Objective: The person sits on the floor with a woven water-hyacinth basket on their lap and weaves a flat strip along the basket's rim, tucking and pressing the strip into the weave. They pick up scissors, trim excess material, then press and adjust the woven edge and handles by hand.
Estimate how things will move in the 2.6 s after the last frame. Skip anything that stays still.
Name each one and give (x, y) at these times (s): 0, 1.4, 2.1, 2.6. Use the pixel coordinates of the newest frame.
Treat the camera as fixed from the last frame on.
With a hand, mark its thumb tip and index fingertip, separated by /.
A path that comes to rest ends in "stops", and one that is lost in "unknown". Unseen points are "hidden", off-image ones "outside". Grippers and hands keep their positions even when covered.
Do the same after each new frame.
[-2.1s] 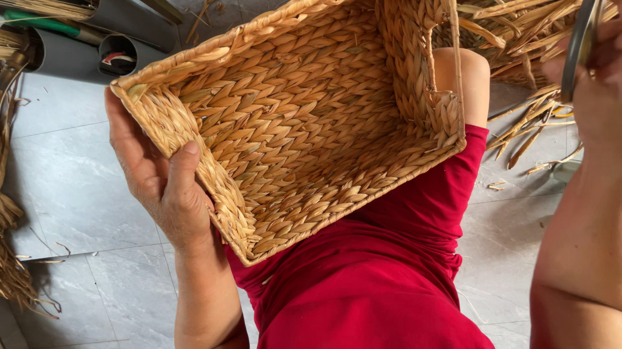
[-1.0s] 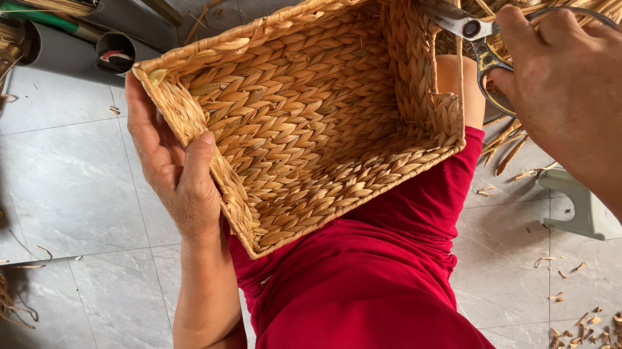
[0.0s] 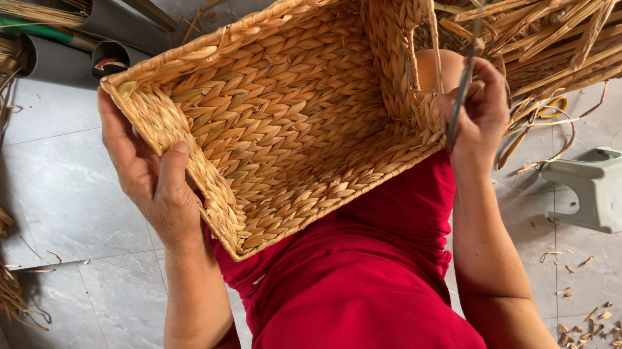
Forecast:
woven water-hyacinth basket: (282, 116) (230, 110) (90, 168) (66, 241)
metal scissors: (465, 82) (427, 172) (409, 69) outside
left hand: (185, 151)/(112, 98) (156, 148)/(109, 97) (172, 187)/(139, 160) (157, 210)/(120, 192)
right hand: (444, 93)/(472, 63) (429, 164)/(415, 164) (404, 78)/(404, 72) (360, 3)/outside

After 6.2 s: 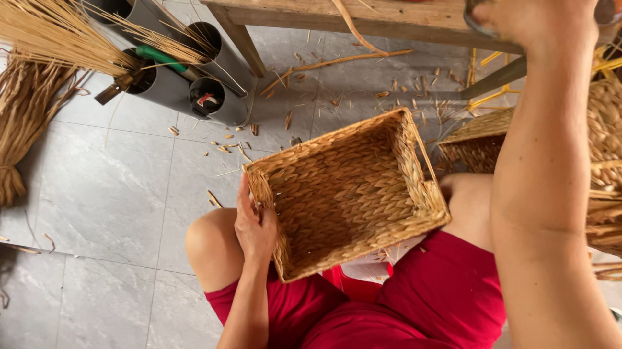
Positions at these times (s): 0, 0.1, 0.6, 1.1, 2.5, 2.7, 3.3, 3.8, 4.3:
metal scissors: (478, 17) (482, 38) (445, 97) (451, 106) (421, 164) (434, 156) (600, 165) (620, 197) (620, 197)
short flat water-hyacinth strip: hidden hidden (390, 41) (385, 41) (395, 114) (372, 130) (310, 199) (422, 250) (461, 205)
left hand: (265, 205)/(240, 174) (269, 204)/(241, 172) (343, 136)/(342, 113) outside (354, 132)/(356, 112) (360, 137)/(362, 120) (321, 234)/(334, 237) (416, 283)/(408, 275) (277, 161)/(277, 155)
right hand: (474, 37)/(490, 14) (477, 52)/(493, 31) (438, 108)/(446, 99) (448, 120)/(451, 105) (435, 198)/(410, 154) (436, 173)/(422, 146) (583, 188)/outside (429, 255)/(420, 252) (457, 213)/(446, 210)

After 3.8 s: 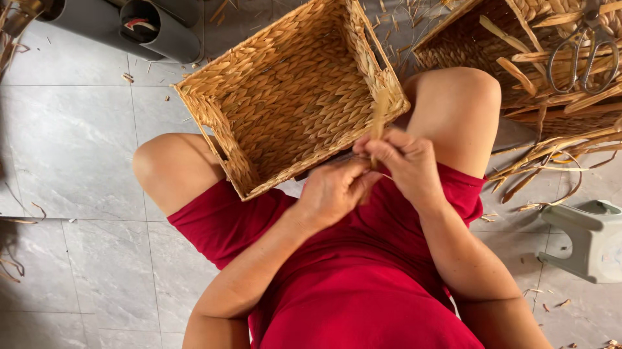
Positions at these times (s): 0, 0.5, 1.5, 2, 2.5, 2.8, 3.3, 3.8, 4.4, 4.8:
woven water-hyacinth basket: (290, 97) (304, 98) (327, 177) (323, 194) (343, 198) (353, 209) (348, 188) (310, 178) (317, 180) (321, 177)
short flat water-hyacinth strip: (375, 136) (417, 86) (483, 148) (541, 202) (538, 195) (431, 156) hidden hidden hidden hidden
left hand: (371, 170)/(365, 166) (217, 70)/(216, 64) (233, 262)/(231, 253) (171, 237)/(169, 227) (192, 227)/(189, 222) (212, 251)/(201, 241) (210, 270)/(205, 254) (78, 269)/(208, 192) (300, 74)/(322, 72) (359, 63)/(355, 75)
right hand: (382, 139)/(374, 139) (413, 95)/(403, 96) (402, 123)/(408, 109) (537, 213)/(543, 198) (549, 220)/(556, 206) (445, 180)/(455, 152) (414, 155)/(424, 116) (393, 156)/(400, 127) (406, 162)/(417, 124) (401, 171)/(412, 150)

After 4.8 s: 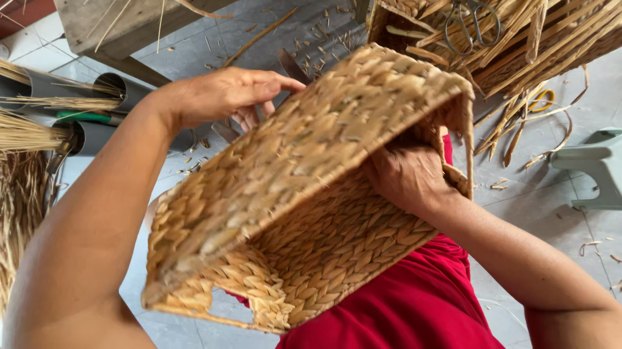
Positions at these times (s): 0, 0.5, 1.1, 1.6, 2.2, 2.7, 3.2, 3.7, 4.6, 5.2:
woven water-hyacinth basket: (306, 189) (303, 182) (299, 180) (292, 168) (297, 175) (298, 175) (298, 176) (299, 176) (307, 169) (311, 167)
short flat water-hyacinth strip: hidden hidden hidden hidden (352, 179) (367, 179) (384, 179) hidden hidden hidden
left hand: (284, 88)/(295, 99) (314, 54)/(320, 98) (294, 39)/(314, 85) (295, 65)/(312, 75) (302, 82)/(316, 80) (305, 83)/(318, 76) (306, 84)/(320, 77) (308, 84)/(329, 71) (317, 84)/(332, 73) (310, 65)/(317, 68)
right hand: (365, 158)/(366, 138) (352, 151)/(345, 119) (341, 145)/(334, 108) (329, 133)/(326, 110) (327, 135)/(323, 139) (340, 136)/(344, 118) (331, 125)/(326, 125) (345, 135)/(345, 123) (354, 126)/(351, 103) (355, 141)/(349, 119)

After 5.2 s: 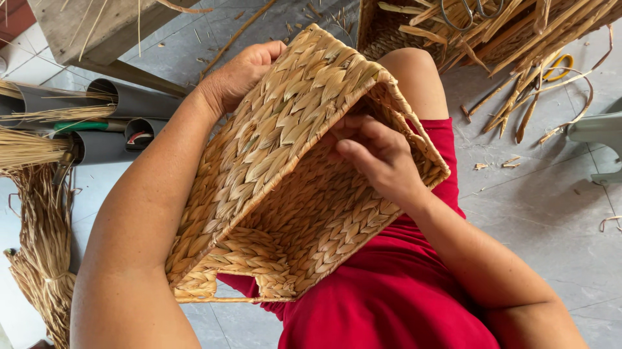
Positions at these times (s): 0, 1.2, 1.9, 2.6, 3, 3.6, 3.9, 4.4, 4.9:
woven water-hyacinth basket: (301, 174) (294, 172) (294, 174) (292, 175) (287, 175) (292, 176) (293, 177) (294, 177) (298, 177)
left hand: (291, 65)/(300, 65) (294, 57)/(311, 64) (286, 63)/(305, 68) (286, 55)/(303, 64) (295, 65)/(306, 57) (298, 65)/(312, 62) (297, 65)/(312, 60) (295, 63)/(310, 56) (299, 68)/(311, 64)
right hand: (343, 147)/(336, 122) (321, 112)/(324, 103) (317, 103)/(320, 97) (315, 111)/(320, 103) (316, 107)/(318, 102) (310, 101)/(314, 99) (309, 97)/(315, 95) (310, 124)/(319, 99) (314, 123)/(315, 101)

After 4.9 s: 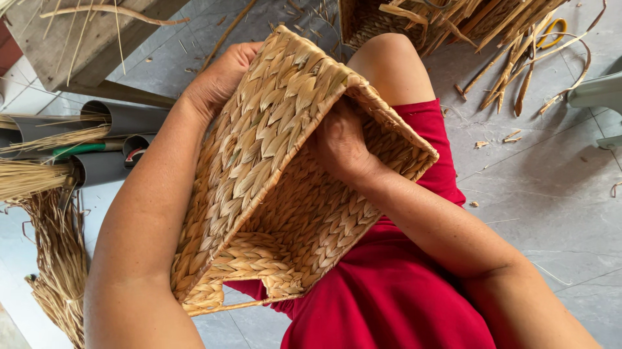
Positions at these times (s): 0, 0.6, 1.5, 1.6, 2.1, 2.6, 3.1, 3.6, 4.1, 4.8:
woven water-hyacinth basket: (294, 176) (292, 180) (292, 180) (293, 179) (293, 179) (294, 175) (296, 173) (304, 167) (302, 170) (293, 170)
left hand: (280, 69)/(293, 62) (277, 66)/(291, 64) (277, 60)/(293, 69) (276, 60)/(293, 68) (276, 65)/(289, 69) (280, 62)/(295, 54) (282, 60)/(298, 49) (291, 57)/(306, 61) (281, 50)/(295, 53) (277, 46)/(284, 31)
right hand: (304, 121)/(301, 99) (303, 123)/(306, 103) (305, 123)/(314, 113) (307, 118)/(309, 110) (306, 106)/(304, 99) (310, 96)/(308, 87) (313, 88)/(315, 78) (323, 91)/(324, 78) (322, 110)/(318, 101) (379, 138)/(382, 126)

